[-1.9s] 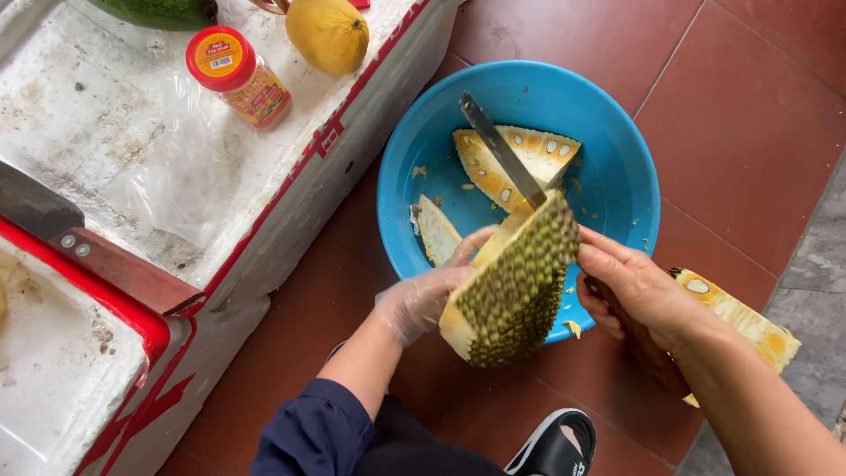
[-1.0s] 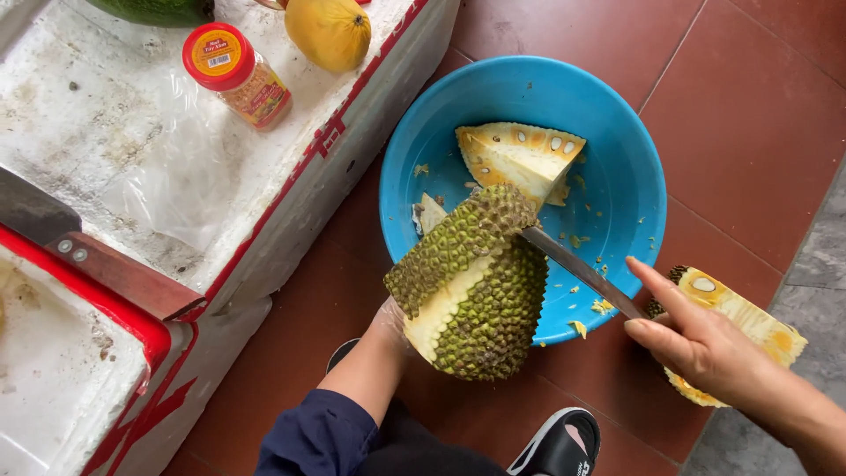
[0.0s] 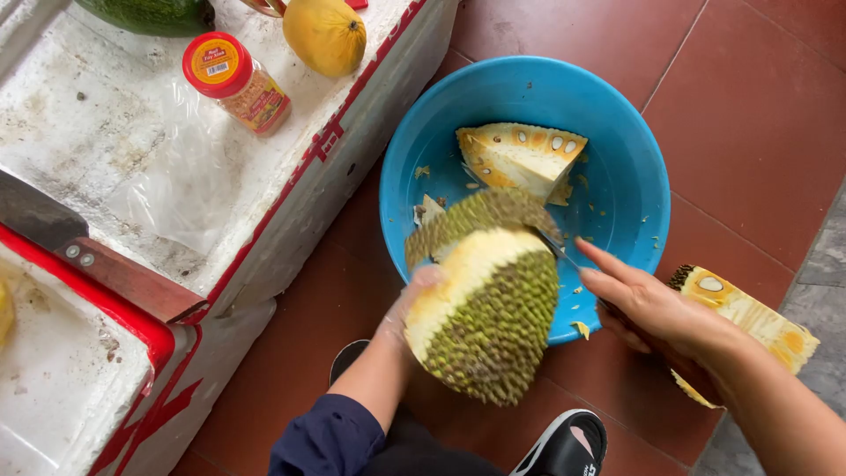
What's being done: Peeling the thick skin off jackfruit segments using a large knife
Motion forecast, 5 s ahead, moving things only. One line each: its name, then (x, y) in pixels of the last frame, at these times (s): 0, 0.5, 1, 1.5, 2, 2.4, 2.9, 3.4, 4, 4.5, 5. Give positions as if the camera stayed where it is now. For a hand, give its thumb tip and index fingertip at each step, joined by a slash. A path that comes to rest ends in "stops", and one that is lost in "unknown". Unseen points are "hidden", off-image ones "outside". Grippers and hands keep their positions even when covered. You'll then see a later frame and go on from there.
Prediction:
jackfruit wedge: (482, 312) (463, 249) (467, 230) (484, 234) (444, 219) (440, 235) (420, 237) (387, 236) (390, 222) (387, 228) (396, 227)
large cleaver with wooden handle: (571, 262) (602, 325) (577, 359) (527, 339) (494, 358) (489, 340) (534, 354) (496, 360) (441, 330) (493, 358) (445, 309)
left hand: (432, 228)/(490, 221) (416, 217)/(462, 208) (412, 198)/(463, 190) (413, 217)/(435, 151) (349, 132)/(467, 104) (359, 205)/(459, 176) (342, 196)/(436, 181) (351, 200)/(430, 179) (354, 211)/(411, 197) (359, 219)/(416, 206) (369, 225)/(428, 213)
right hand: (587, 275)/(575, 243) (662, 411)/(654, 383) (638, 435)/(678, 390) (577, 412)/(627, 365) (567, 439)/(600, 369) (560, 422)/(589, 363) (604, 420)/(630, 372) (554, 426)/(585, 379) (493, 408)/(523, 376) (536, 431)/(560, 398) (491, 397)/(507, 378)

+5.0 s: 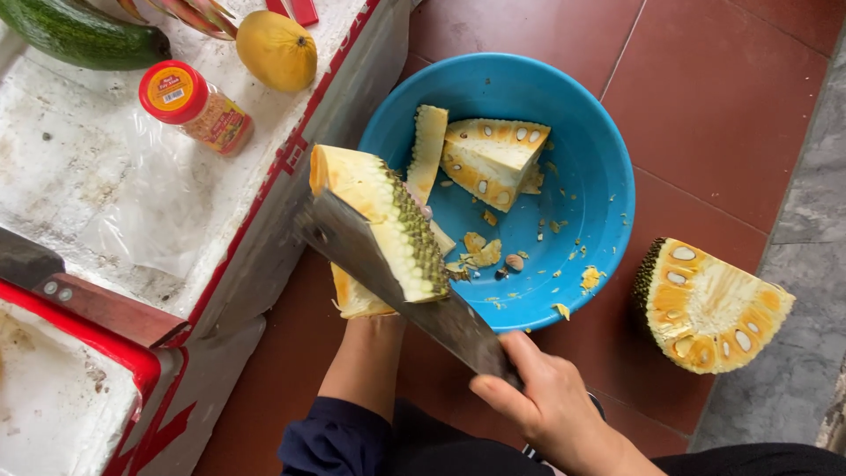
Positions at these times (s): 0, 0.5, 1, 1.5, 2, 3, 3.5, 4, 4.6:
jackfruit wedge: (378, 231) (378, 225) (382, 259) (365, 254) (385, 260) (465, 253) (503, 260) (471, 249) (453, 276)
large cleaver with wooden handle: (430, 304) (407, 270) (386, 248) (394, 257) (399, 237) (460, 215) (470, 235) (499, 244) (470, 237)
left hand: (351, 232)/(407, 215) (358, 242)/(415, 224) (360, 252)/(418, 234) (362, 254)/(420, 235) (363, 255)/(420, 235) (357, 234)/(447, 194) (490, 279)/(478, 234) (465, 270)/(445, 213) (452, 286)/(420, 229)
right hand: (480, 382)/(497, 364) (471, 358)/(491, 364) (447, 344)/(465, 349) (444, 338)/(472, 346) (445, 320)/(472, 332) (531, 312)/(529, 297) (549, 313)/(569, 301) (536, 305)/(582, 303) (504, 286)/(533, 298)

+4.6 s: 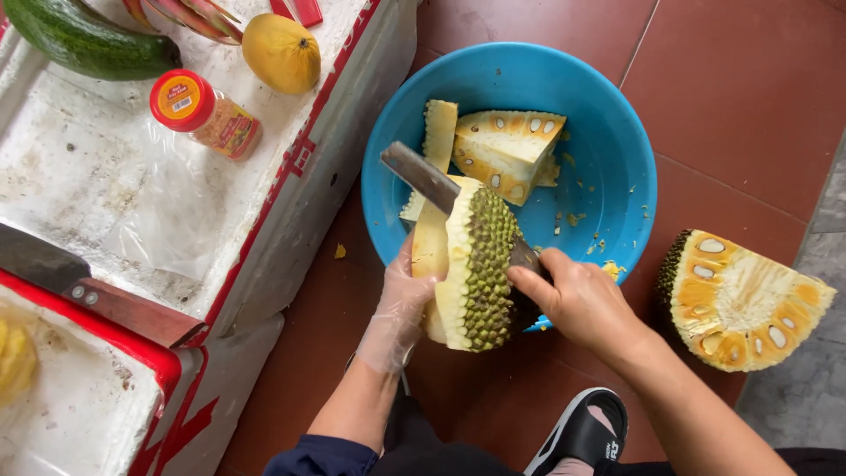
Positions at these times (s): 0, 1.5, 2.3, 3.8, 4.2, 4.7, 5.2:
jackfruit wedge: (463, 264) (443, 273) (426, 227) (458, 229) (436, 223) (427, 231) (419, 240)
large cleaver with wooden handle: (478, 225) hidden (542, 327) (473, 253) (492, 261) (534, 297) (520, 289)
left hand: (461, 275)/(429, 218) (411, 261)/(415, 226) (396, 222)/(380, 206) (399, 222)/(404, 216) (410, 219)/(412, 191) (400, 225)/(400, 201) (385, 235)/(394, 214)
right hand: (513, 274)/(545, 286) (590, 310)/(611, 354) (590, 389)/(632, 363) (513, 312)/(563, 309) (533, 316)/(575, 312) (570, 345)/(605, 338) (557, 336)/(591, 336)

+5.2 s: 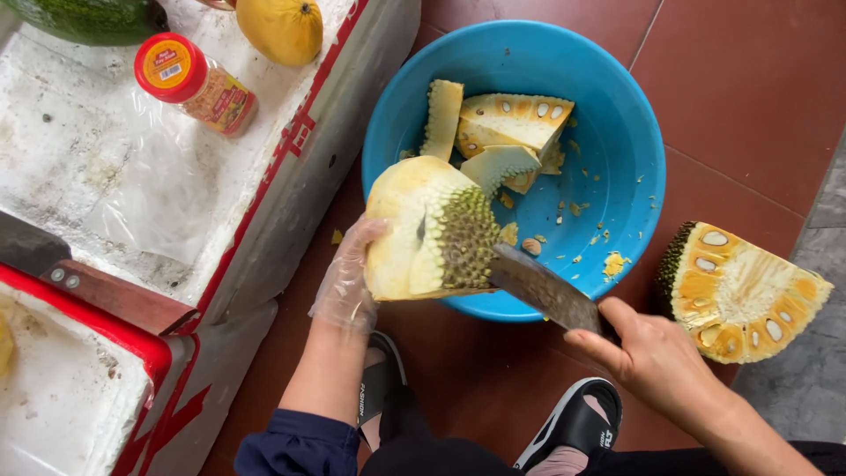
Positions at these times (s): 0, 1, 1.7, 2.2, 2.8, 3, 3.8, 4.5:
jackfruit wedge: (428, 230) (450, 247) (441, 269) (438, 244) (450, 242) (456, 240) (493, 272) (460, 239)
large cleaver with wooden handle: (529, 283) (478, 229) (535, 264) (548, 341) (524, 320) (504, 309) (515, 233) (539, 243)
left hand: (394, 225)/(401, 203) (419, 237)/(424, 212) (395, 257)/(412, 233) (403, 238)/(414, 216) (401, 238)/(400, 226) (406, 237)/(414, 217) (443, 242)/(465, 230) (422, 252)/(425, 212)
right hand: (566, 332)/(600, 332) (523, 279)/(561, 290) (557, 285)/(585, 326) (612, 394)/(646, 377) (575, 375)/(623, 363) (559, 365)/(607, 355) (565, 289)/(611, 289) (574, 289)/(555, 347)

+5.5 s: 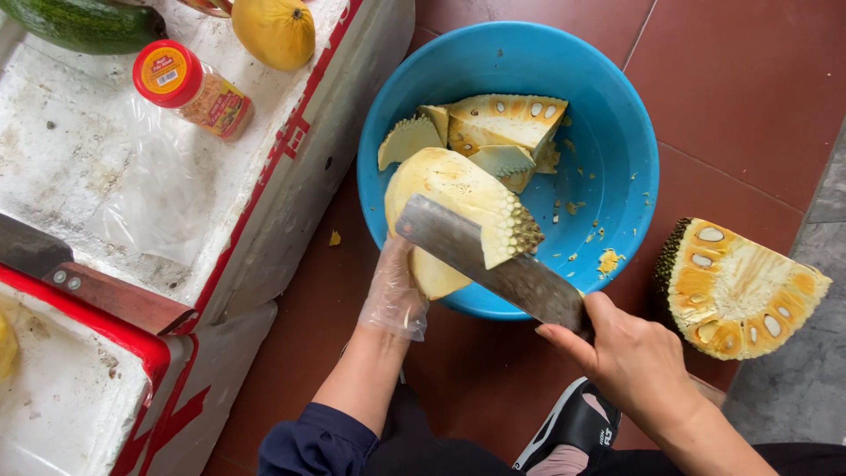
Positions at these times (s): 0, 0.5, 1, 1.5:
jackfruit wedge: (456, 218) (466, 228) (475, 265) (442, 253)
large cleaver with wooden handle: (509, 271) (492, 252) (509, 238) (579, 263)
left hand: (417, 218)/(423, 201) (422, 241)/(426, 209) (439, 259)/(452, 224) (403, 249)/(434, 230)
right hand: (547, 337)/(593, 325) (548, 319)/(597, 312) (565, 302)/(604, 299) (629, 322)/(653, 357)

